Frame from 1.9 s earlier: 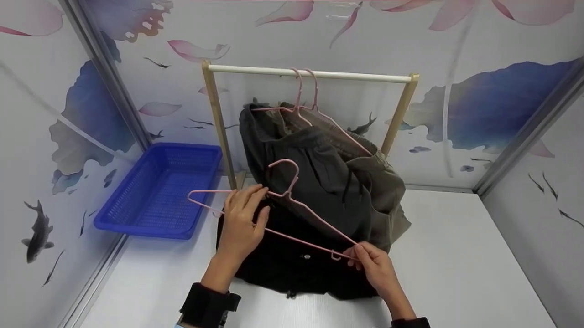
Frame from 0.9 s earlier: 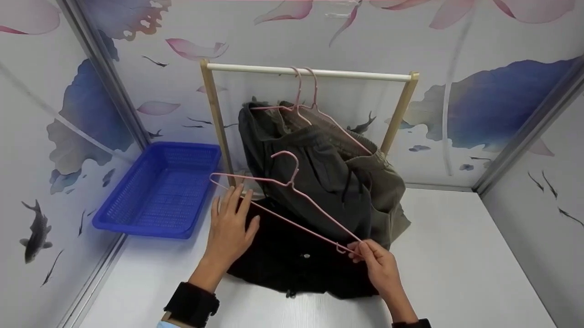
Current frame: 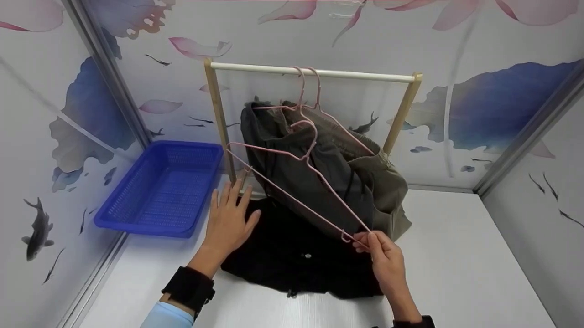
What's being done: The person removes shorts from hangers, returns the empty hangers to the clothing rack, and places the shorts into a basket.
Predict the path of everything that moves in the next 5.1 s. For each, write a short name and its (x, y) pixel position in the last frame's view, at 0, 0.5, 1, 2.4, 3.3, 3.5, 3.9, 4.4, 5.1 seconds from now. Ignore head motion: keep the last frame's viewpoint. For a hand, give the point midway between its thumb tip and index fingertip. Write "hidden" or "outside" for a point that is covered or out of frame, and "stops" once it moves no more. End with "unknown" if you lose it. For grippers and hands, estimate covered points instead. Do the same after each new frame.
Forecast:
pink wire hanger: (297, 177) (301, 166) (295, 150) (285, 129) (283, 133) stops
left hand: (260, 199) (259, 194) (259, 189) (261, 187) (260, 190) (260, 191) (264, 195) (275, 202) (287, 217)
right hand: (368, 237) (368, 230) (363, 214) (350, 181) (340, 184) (341, 186) (349, 196) (348, 212) (349, 225)

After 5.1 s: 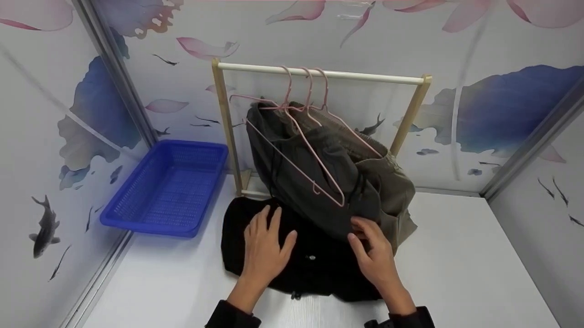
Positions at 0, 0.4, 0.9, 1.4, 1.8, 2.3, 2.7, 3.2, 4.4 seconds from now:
black shorts: (297, 255) (297, 255) (297, 255) (297, 255) (297, 255) (296, 252) (295, 250) (293, 249) (279, 246)
left hand: (292, 219) (304, 234) (313, 248) (321, 253) (326, 253) (325, 252) (324, 252) (322, 255) (291, 251)
right hand: (354, 228) (353, 238) (351, 246) (352, 252) (354, 253) (347, 256) (342, 257) (342, 257) (335, 257)

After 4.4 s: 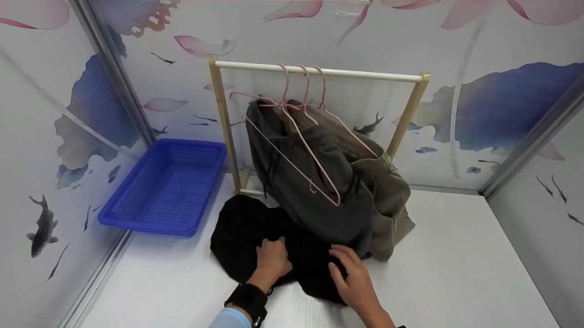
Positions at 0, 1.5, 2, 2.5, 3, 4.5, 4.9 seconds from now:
black shorts: (277, 244) (264, 247) (259, 242) (260, 231) (254, 218) (212, 172) (198, 161)
left hand: (289, 249) (267, 239) (254, 237) (245, 221) (236, 205) (188, 158) (172, 145)
right hand: (334, 256) (331, 257) (326, 256) (323, 255) (322, 256) (313, 246) (311, 242)

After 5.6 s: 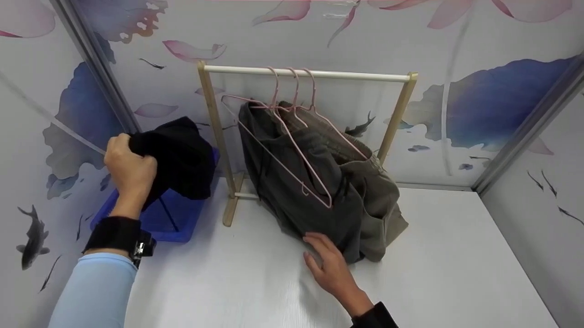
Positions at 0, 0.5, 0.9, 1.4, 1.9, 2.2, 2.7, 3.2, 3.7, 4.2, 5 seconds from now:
black shorts: (176, 159) (172, 176) (173, 197) (171, 207) (167, 207) (166, 207) (165, 204) (162, 204) stops
left hand: (147, 150) (147, 173) (155, 187) (159, 196) (193, 195) (211, 202) (188, 203) (184, 213) (205, 204) (231, 210) (243, 216)
right hand: (307, 246) (308, 249) (310, 251) (311, 252) (309, 254) (308, 254) (308, 255) (314, 251) (324, 240) (337, 227) (340, 209)

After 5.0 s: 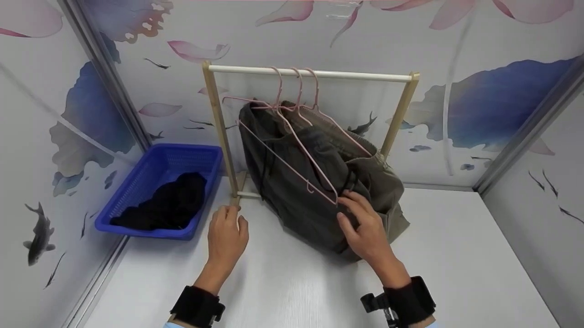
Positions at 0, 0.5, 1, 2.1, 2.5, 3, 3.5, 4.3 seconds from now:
left hand: (247, 214) (249, 213) (260, 206) (289, 201) (295, 202) (304, 204) stops
right hand: (342, 207) (344, 197) (353, 184) (350, 188) (350, 194) (346, 188) (349, 186) (358, 183)

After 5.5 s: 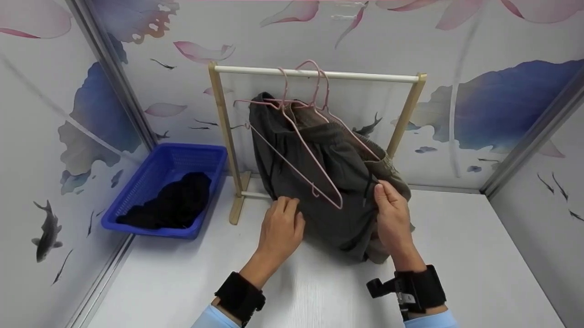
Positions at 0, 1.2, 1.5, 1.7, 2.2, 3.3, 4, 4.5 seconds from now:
dark gray shorts: (315, 179) (315, 195) (316, 198) (317, 200) (318, 205) (323, 224) (325, 233) (324, 237)
pink wire hanger: (312, 109) (313, 131) (316, 137) (318, 139) (320, 144) (315, 166) (313, 180) (311, 188)
left hand: (305, 207) (301, 209) (299, 210) (298, 210) (295, 211) (289, 216) (281, 217) (275, 214)
right hand: (374, 183) (376, 200) (378, 206) (379, 208) (378, 213) (379, 228) (380, 237) (379, 243)

